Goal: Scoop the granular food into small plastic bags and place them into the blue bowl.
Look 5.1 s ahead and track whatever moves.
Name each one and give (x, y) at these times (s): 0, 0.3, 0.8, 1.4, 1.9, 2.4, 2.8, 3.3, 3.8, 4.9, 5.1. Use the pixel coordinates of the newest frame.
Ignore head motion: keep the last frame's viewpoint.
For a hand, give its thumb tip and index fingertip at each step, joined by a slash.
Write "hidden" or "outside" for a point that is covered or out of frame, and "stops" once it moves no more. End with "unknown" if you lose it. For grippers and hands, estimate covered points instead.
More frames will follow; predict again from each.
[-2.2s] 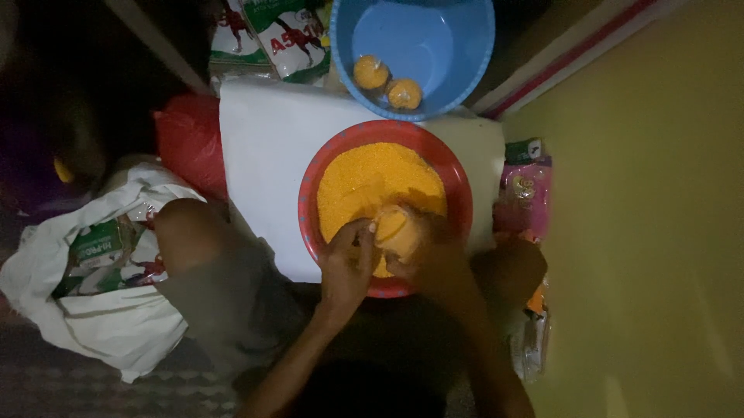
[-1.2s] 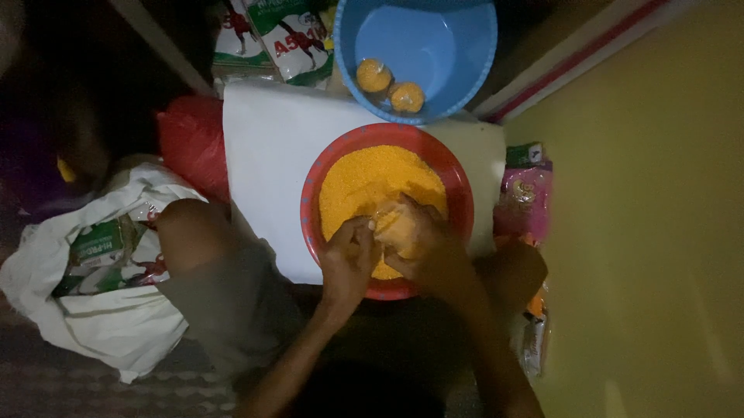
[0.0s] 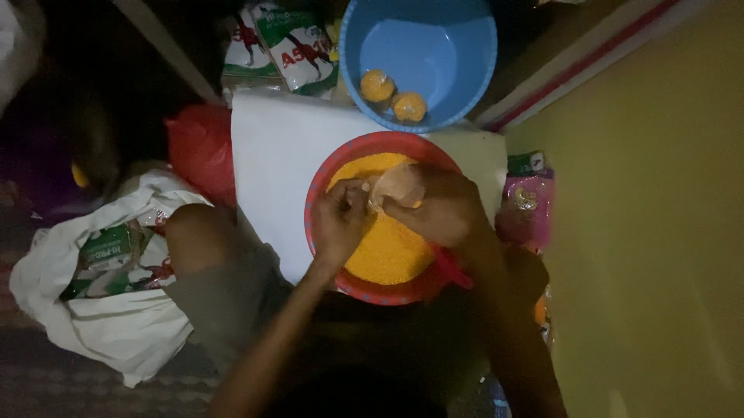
clear plastic cup: (399, 188) (439, 205) (406, 252) (378, 248) (392, 239) (394, 235) (396, 234) (386, 241) (397, 236) (385, 237) (390, 237)
pink plastic scoop: (442, 257) (442, 257) (442, 257) (449, 228) (459, 222) (440, 225) (436, 225) (451, 209) (456, 226) (454, 221) (464, 222)
small clear plastic bag: (371, 192) (368, 174) stops
left hand: (365, 188)/(369, 188) (350, 161)/(355, 168) (411, 284)/(395, 238) (389, 271)/(367, 232) (403, 257)/(382, 222) (407, 256)/(385, 219) (412, 253)/(388, 218) (399, 259)/(377, 223) (410, 255)/(387, 218) (399, 259)/(375, 222) (403, 259)/(379, 222)
right hand: (386, 198)/(409, 169) (427, 215)/(439, 180) (403, 267)/(427, 231) (435, 270)/(444, 265) (455, 263)/(459, 259) (449, 263)/(453, 266) (445, 257)/(448, 264) (446, 232)/(453, 252) (483, 260)/(487, 278) (466, 253)/(470, 264) (477, 252)/(480, 262)

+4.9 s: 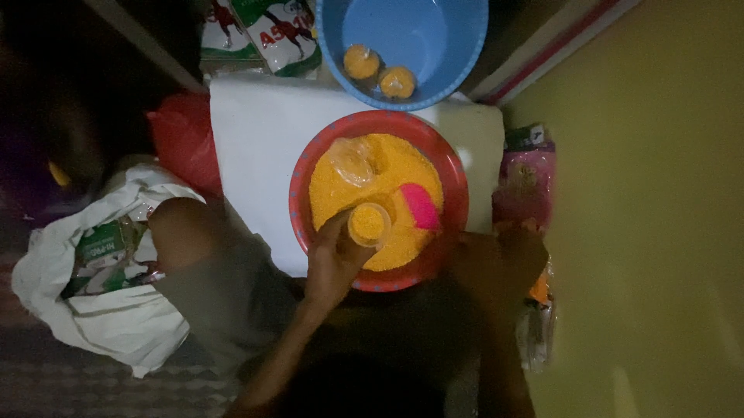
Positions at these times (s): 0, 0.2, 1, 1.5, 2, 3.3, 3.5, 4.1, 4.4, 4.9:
left hand: (383, 247)/(358, 210) (388, 247)/(362, 210) (399, 241)/(373, 206) (381, 247)/(356, 211) (396, 242)/(371, 205) (381, 248)/(353, 211) (391, 243)/(365, 206) (397, 241)/(371, 205) (389, 242)/(364, 207) (378, 245)/(353, 209)
right hand: (454, 238)/(460, 249) (466, 236)/(471, 246) (455, 250)/(461, 255) (429, 222)/(436, 226) (453, 238)/(457, 240) (443, 243)/(448, 237) (453, 249)/(457, 244) (445, 257)/(446, 251) (440, 245)/(440, 240) (444, 230)/(447, 227)

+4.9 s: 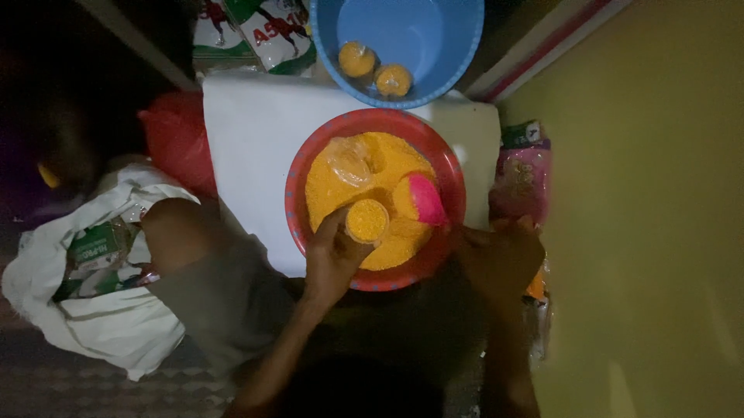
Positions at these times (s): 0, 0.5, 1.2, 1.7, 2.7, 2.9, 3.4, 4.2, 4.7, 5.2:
pink plastic scoop: (423, 200) (417, 214) (395, 220) (417, 206) (414, 209) (401, 218) (426, 205) (391, 218) (427, 206) (398, 211)
left hand: (377, 243)/(352, 207) (395, 239)/(370, 201) (395, 238)/(370, 205) (388, 244)/(363, 204) (396, 237)/(374, 199) (394, 239)/(371, 201) (390, 241)/(364, 201) (391, 242)/(367, 200) (388, 247)/(362, 205) (395, 265)/(378, 213)
right hand: (443, 227)/(446, 224) (451, 250)/(454, 248) (428, 253)/(432, 256) (436, 252)/(440, 259) (432, 250)/(438, 266) (429, 251)/(434, 269) (425, 255)/(431, 279) (423, 264)/(438, 282) (442, 253)/(461, 263) (397, 256)/(409, 207)

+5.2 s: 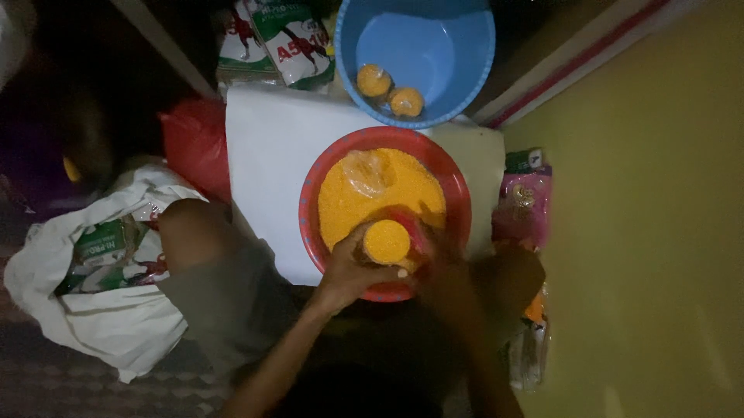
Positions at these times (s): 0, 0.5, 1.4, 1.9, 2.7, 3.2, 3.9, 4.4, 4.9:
clear plastic cup: (386, 243) (396, 235) (380, 226) (387, 219) (395, 212) (395, 208) (393, 202) (393, 193) (392, 187)
left hand: (406, 273)/(391, 223) (390, 234)/(390, 217) (370, 187)/(373, 176) (376, 191)/(376, 183) (380, 194)/(382, 188) (379, 192)/(380, 183) (376, 184)/(377, 176) (374, 179)/(374, 173) (371, 171)/(370, 164)
right hand: (406, 266)/(418, 220) (382, 257)/(407, 214) (362, 254)/(377, 202) (372, 246)/(383, 198) (376, 229)/(398, 189) (374, 224)/(398, 184) (366, 212)/(395, 183) (353, 216)/(393, 205) (351, 210)/(381, 174)

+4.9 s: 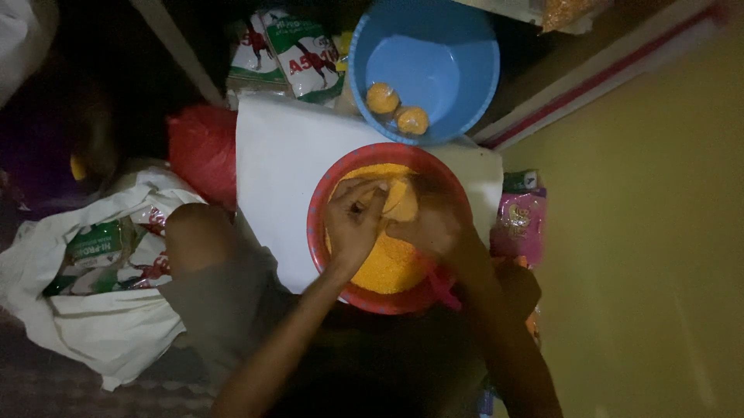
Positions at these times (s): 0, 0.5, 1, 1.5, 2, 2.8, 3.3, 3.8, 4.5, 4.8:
clear plastic cup: (401, 201) (398, 195) (397, 191) (389, 184) (441, 215) (369, 253) (368, 253) (389, 254) (403, 247) (403, 245)
pink plastic scoop: (435, 276) (435, 276) (435, 276) (435, 276) (435, 276) (464, 248) (468, 218) (466, 231) (453, 241) (454, 240)
small clear plastic bag: (372, 193) (370, 190) (369, 189) (369, 184) (381, 184) stops
left hand: (387, 185)/(386, 179) (383, 182)/(381, 179) (380, 180)/(381, 176) (371, 172)/(375, 169) (358, 161)/(362, 159) (391, 275)/(364, 233) (387, 273)/(360, 231) (403, 271)/(381, 229) (417, 266)/(399, 225) (417, 265)/(398, 225)
right hand: (361, 222)/(391, 188) (372, 232)/(389, 185) (370, 234)/(381, 188) (369, 212)/(382, 174) (425, 239)/(449, 200) (416, 272)/(434, 251) (453, 268)/(455, 274) (464, 259)/(468, 267) (462, 284)/(467, 293) (458, 284)/(464, 294)

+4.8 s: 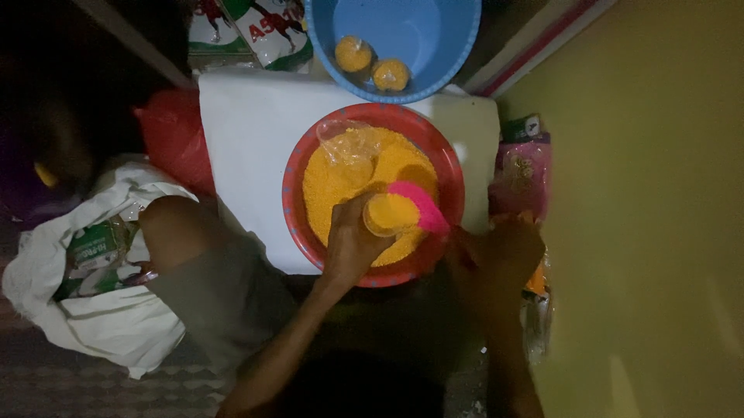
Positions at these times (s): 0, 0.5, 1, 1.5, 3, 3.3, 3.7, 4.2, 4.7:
pink plastic scoop: (420, 207) (418, 186) (420, 197) (417, 203) (431, 174) (410, 180) (423, 199) (421, 201) (403, 183)
left hand: (401, 235)/(375, 194) (394, 240)/(367, 198) (396, 239)/(369, 198) (402, 236)/(376, 194) (397, 235)/(371, 194) (388, 238)/(360, 198) (403, 227)/(374, 188) (403, 227)/(376, 188) (390, 238)/(363, 197)
right hand: (450, 249)/(459, 258) (437, 236)/(448, 247) (451, 216)/(471, 233) (439, 212)/(450, 233) (426, 198)/(431, 208) (422, 195)/(430, 209) (451, 225)/(457, 237) (451, 239)/(459, 246) (413, 202)/(427, 207)

